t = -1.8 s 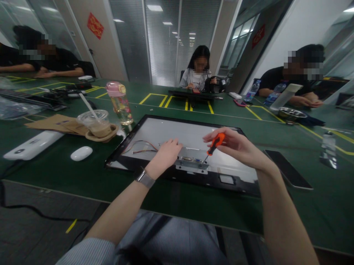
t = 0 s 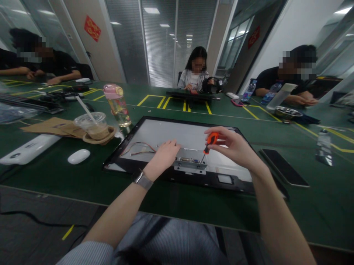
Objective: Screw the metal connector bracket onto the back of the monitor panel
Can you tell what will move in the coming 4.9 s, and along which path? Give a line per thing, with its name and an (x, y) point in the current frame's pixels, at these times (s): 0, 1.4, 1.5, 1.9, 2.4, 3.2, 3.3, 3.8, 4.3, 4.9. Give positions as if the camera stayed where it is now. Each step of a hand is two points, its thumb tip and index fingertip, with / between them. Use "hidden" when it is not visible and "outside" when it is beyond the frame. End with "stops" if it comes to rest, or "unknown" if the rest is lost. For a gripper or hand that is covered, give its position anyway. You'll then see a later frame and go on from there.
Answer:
orange and black screwdriver: (209, 146) (188, 149) stops
right hand: (207, 146)/(205, 135) (186, 149)/(190, 136) (186, 149)/(189, 136) (184, 151)/(187, 138) (192, 145)/(195, 144) (192, 143)/(190, 139) (195, 141)/(191, 136) (192, 144)/(193, 143) (188, 146)/(192, 143) (189, 147)/(191, 142)

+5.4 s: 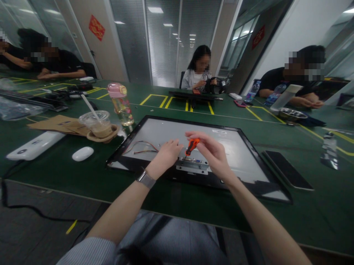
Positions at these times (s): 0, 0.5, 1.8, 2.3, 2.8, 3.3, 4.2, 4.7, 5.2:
right hand: (197, 145)/(189, 139) (195, 145)/(192, 138) (195, 144)/(192, 132) (195, 143)/(195, 132) (193, 145)/(195, 140) (196, 144)/(190, 138) (199, 140)/(194, 136) (200, 140)/(192, 131) (191, 146)/(191, 134)

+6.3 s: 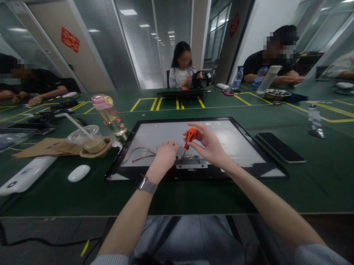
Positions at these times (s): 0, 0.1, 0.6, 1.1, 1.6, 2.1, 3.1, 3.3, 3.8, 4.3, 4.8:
orange and black screwdriver: (188, 141) (188, 141) (188, 141) (189, 142) (188, 140) (214, 122) hidden hidden hidden (217, 146) (214, 130)
left hand: (173, 149)/(177, 148) (173, 150)/(177, 149) (173, 149)/(177, 148) (173, 150)/(178, 148) (173, 150)/(178, 148) (171, 150)/(178, 148) (180, 163)/(182, 148) (179, 162)/(182, 148) (179, 162)/(181, 148) (179, 162)/(182, 147) (175, 140)/(177, 139)
right hand: (188, 143)/(185, 128) (189, 144)/(185, 129) (190, 142)/(186, 128) (188, 142)/(188, 131) (190, 141)/(188, 129) (211, 126)/(205, 115) (203, 162)/(200, 152) (204, 162)/(201, 152) (204, 162)/(200, 152) (213, 150)/(216, 146) (209, 122)/(210, 114)

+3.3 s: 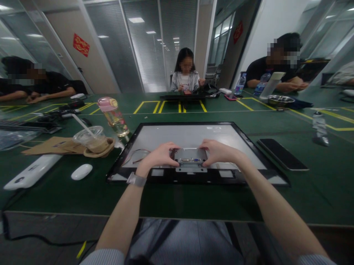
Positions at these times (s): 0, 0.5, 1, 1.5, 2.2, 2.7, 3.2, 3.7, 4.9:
orange and black screwdriver: hidden hidden (217, 151) (214, 135) (202, 140) (202, 140) (205, 144) stops
left hand: (179, 165)/(182, 151) (179, 165)/(181, 151) (179, 165)/(182, 151) (175, 143)/(177, 142) (176, 148)/(177, 146) (176, 148)/(177, 146) (176, 148)/(177, 147) (175, 148)/(177, 148) (176, 149)/(178, 150)
right hand: (204, 166)/(201, 156) (204, 166)/(200, 156) (214, 154)/(216, 150) (209, 127)/(210, 118) (197, 136)/(201, 128) (196, 139)/(202, 128) (208, 140)/(206, 136) (213, 140)/(212, 141) (210, 139)/(207, 137)

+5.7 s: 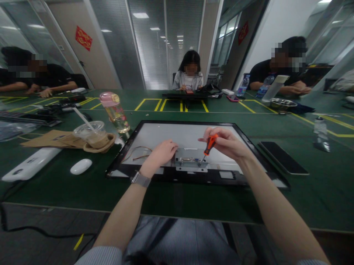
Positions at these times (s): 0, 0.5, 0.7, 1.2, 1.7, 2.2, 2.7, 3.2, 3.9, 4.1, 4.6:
orange and black screwdriver: (209, 146) (208, 144) (208, 145) (209, 144) (209, 143) (207, 144) (206, 144) (206, 143) (205, 142) (204, 141) (196, 141)
right hand: (215, 140)/(212, 137) (214, 135)/(209, 132) (216, 133)/(209, 136) (215, 136)/(210, 136) (214, 135)/(209, 135) (211, 142)/(204, 134) (207, 146)/(204, 133) (205, 144)/(203, 132) (207, 140)/(200, 128) (207, 141)/(201, 126) (196, 138)/(199, 125)

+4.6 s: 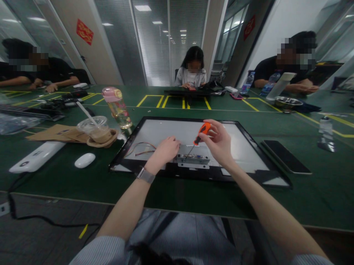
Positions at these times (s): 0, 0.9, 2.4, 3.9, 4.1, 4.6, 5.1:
orange and black screwdriver: (199, 138) (192, 144) (192, 142) stops
right hand: (199, 135)/(202, 122) (196, 138)/(194, 136) (195, 142)/(191, 132) (191, 146)/(190, 131) (193, 143)/(192, 129) stops

